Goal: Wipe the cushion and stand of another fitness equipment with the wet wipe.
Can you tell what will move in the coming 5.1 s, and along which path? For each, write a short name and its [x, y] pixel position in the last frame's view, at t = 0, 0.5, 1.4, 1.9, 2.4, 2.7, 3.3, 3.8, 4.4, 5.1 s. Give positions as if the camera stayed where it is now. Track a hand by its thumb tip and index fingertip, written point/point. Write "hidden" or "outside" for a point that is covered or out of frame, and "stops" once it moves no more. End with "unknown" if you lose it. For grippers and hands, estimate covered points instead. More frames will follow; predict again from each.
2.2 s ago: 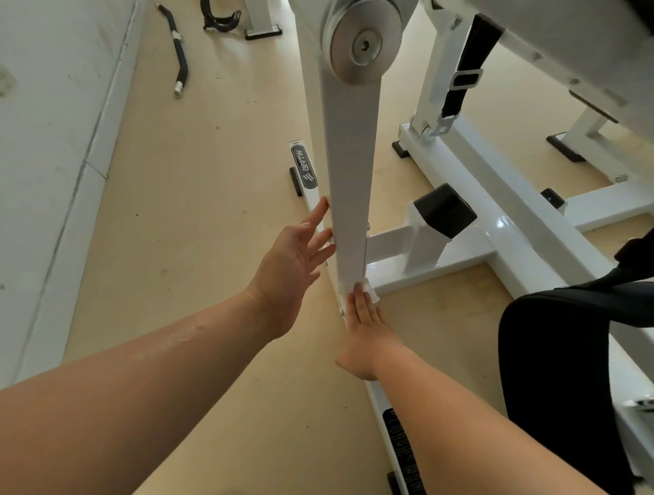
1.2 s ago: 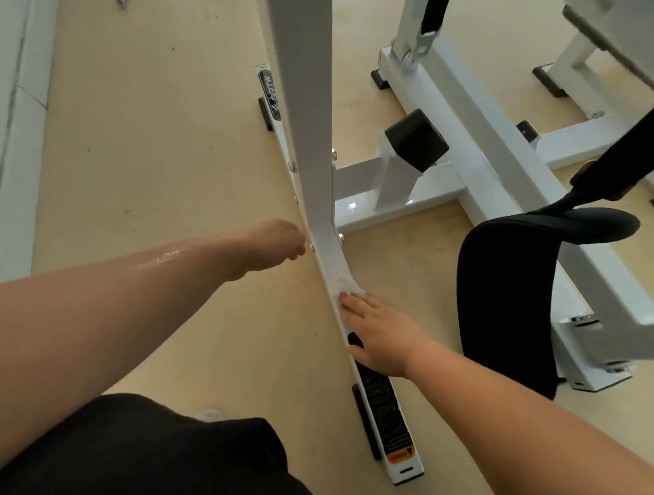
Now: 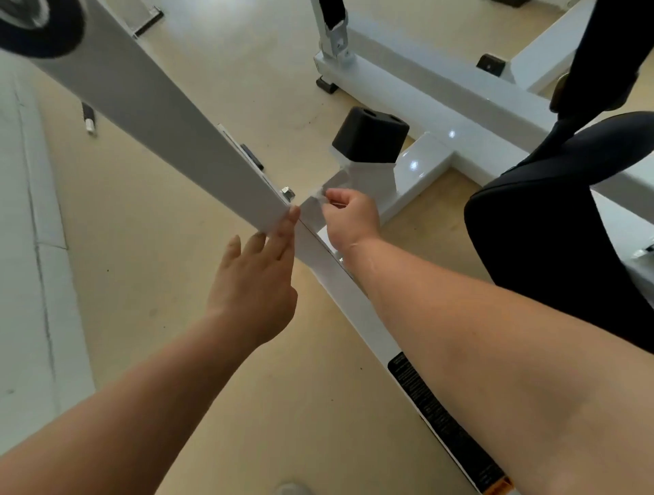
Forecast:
white wet wipe: [324, 196] [333, 191] [330, 199] [391, 214] [379, 189] [373, 182] [411, 166] [425, 145] [430, 136] [387, 100]
left hand: [287, 277]/[290, 217] [283, 277]/[288, 218] [287, 281]/[297, 236] [336, 187]/[344, 123] [354, 185]/[346, 117] [349, 180]/[344, 117] [365, 172]/[374, 99] [363, 179]/[383, 104] [360, 177]/[385, 102] [360, 198]/[347, 119]
right hand: [321, 198]/[322, 194] [330, 206]/[320, 200] [321, 222]/[314, 198] [406, 207]/[398, 206] [344, 190]/[365, 192] [342, 202]/[369, 177] [411, 200]/[420, 158] [434, 177]/[429, 164] [431, 174]/[424, 139] [385, 134]/[371, 115]

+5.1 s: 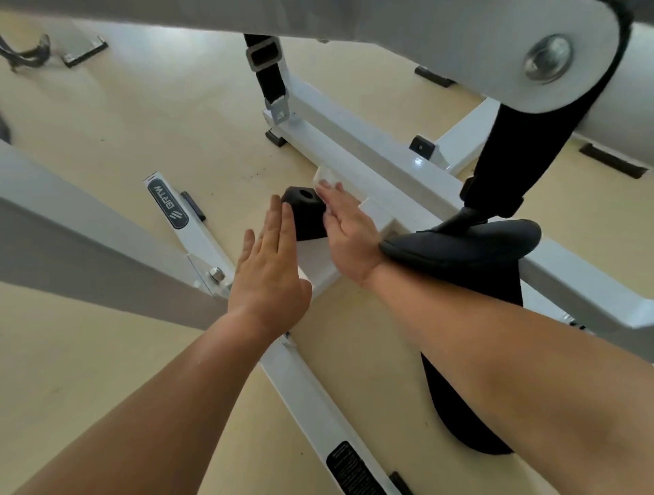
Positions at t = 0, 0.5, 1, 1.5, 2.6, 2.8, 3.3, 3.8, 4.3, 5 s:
white wet wipe: [326, 179] [319, 182] [312, 183] [281, 175] [318, 182] [285, 179] [319, 184] [282, 228] [339, 211] [471, 441]
left hand: [298, 277]/[282, 201] [297, 280]/[281, 205] [300, 285]/[281, 209] [290, 282]/[271, 220] [307, 298]/[278, 222] [308, 300]/[278, 224] [302, 304]/[278, 224] [304, 301]/[281, 221] [325, 240]/[343, 220] unknown
right hand: [324, 212]/[311, 190] [329, 196]/[312, 187] [313, 188]/[306, 188] [285, 209]/[278, 194] [305, 190]/[306, 197] [288, 189]/[282, 183] [322, 189]/[313, 186] [288, 216]/[272, 225] [359, 187]/[326, 171] unknown

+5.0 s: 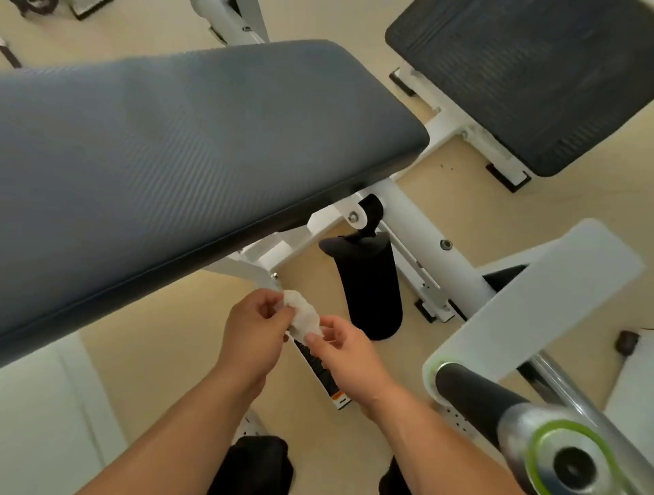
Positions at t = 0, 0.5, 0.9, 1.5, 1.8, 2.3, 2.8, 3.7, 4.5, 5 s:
white wet wipe: [301, 315] [337, 445] hidden hidden hidden hidden hidden hidden hidden outside
left hand: [289, 307]/[293, 300] [323, 413]/[338, 412] unknown
right hand: [305, 333]/[306, 322] outside/[354, 455] unknown

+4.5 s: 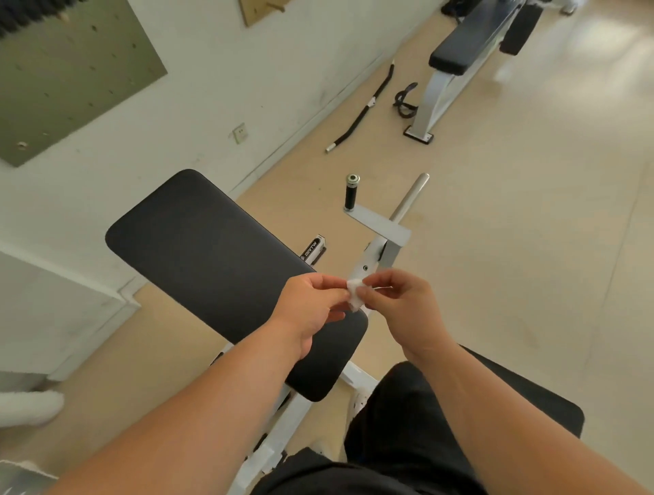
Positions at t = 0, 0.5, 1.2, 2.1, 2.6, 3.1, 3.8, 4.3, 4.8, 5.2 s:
white wet wipe: [355, 294] [434, 161] [454, 70] [401, 31] [305, 87] [265, 200] [286, 267] [293, 273] [302, 261] [280, 288]
left hand: [351, 290]/[352, 284] [433, 164]/[433, 159] [452, 73]/[450, 72] [401, 26]/[396, 34] [310, 91]/[305, 90] [290, 200]/[285, 202] [310, 249]/[314, 254] stops
right hand: [356, 288]/[361, 285] [434, 161]/[433, 153] [458, 65]/[458, 62] [405, 30]/[402, 29] [300, 87]/[300, 87] [261, 201]/[262, 202] [285, 267]/[287, 271] [298, 259]/[292, 276] [299, 243]/[300, 263] [291, 273]/[282, 294]

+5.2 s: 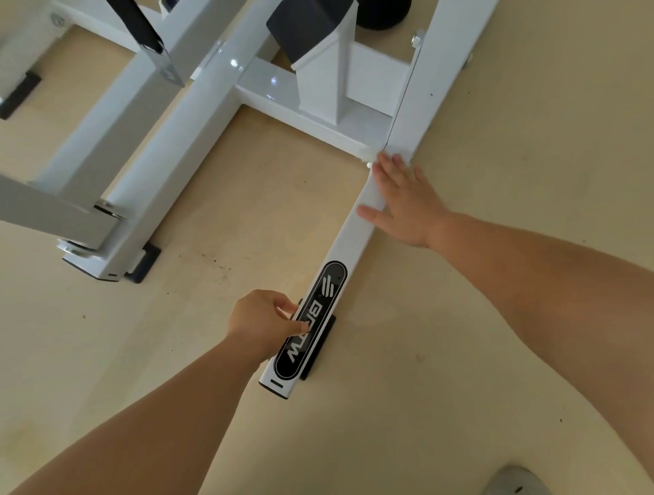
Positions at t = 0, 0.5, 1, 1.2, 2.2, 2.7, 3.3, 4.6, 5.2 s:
white wet wipe: [385, 160] [364, 169] [332, 244] [301, 314] [325, 246] [338, 226] [361, 179] outside outside
left hand: [308, 325]/[295, 312] [309, 323]/[296, 310] [307, 323]/[299, 308] [274, 360]/[275, 352] [262, 374]/[259, 380] [265, 373]/[260, 381] [301, 313]/[289, 315] [360, 247]/[339, 204] [462, 104]/outside
right hand: [360, 208]/[376, 167] [351, 219]/[368, 177] [332, 300]/[340, 243] [324, 399]/[311, 319] [319, 318]/[337, 250] [329, 288]/[346, 231] [351, 228]/[369, 189] [490, 41]/[460, 7] [553, 1]/outside

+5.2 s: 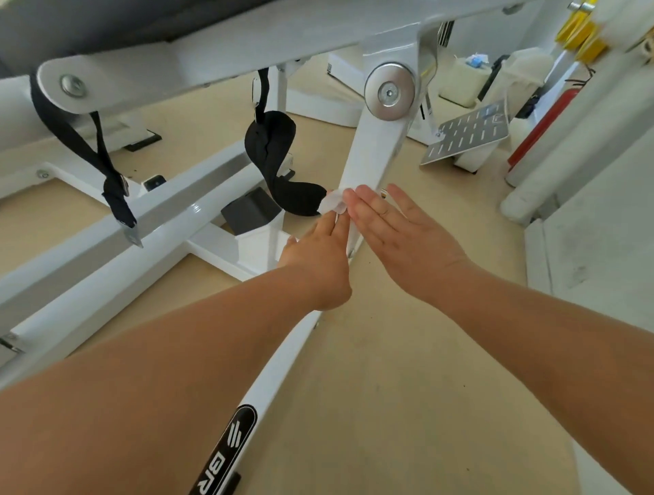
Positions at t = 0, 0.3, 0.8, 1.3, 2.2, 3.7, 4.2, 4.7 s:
white wet wipe: [334, 202] [352, 140] [335, 181] [307, 280] [299, 310] [345, 81] [422, 95] [402, 130]
left hand: [341, 285]/[342, 204] [339, 276]/[341, 197] [311, 362]/[299, 306] [264, 404]/[287, 356] [260, 405]/[288, 357] [366, 267]/[367, 166] [355, 245]/[361, 153] [375, 162]/[408, 88]
right hand: [379, 242]/[352, 204] [404, 188]/[377, 133] [371, 236]/[347, 189] [344, 305]/[318, 277] [315, 335]/[304, 323] [401, 139]/[363, 71] [379, 190]/[423, 121] [356, 181]/[401, 134]

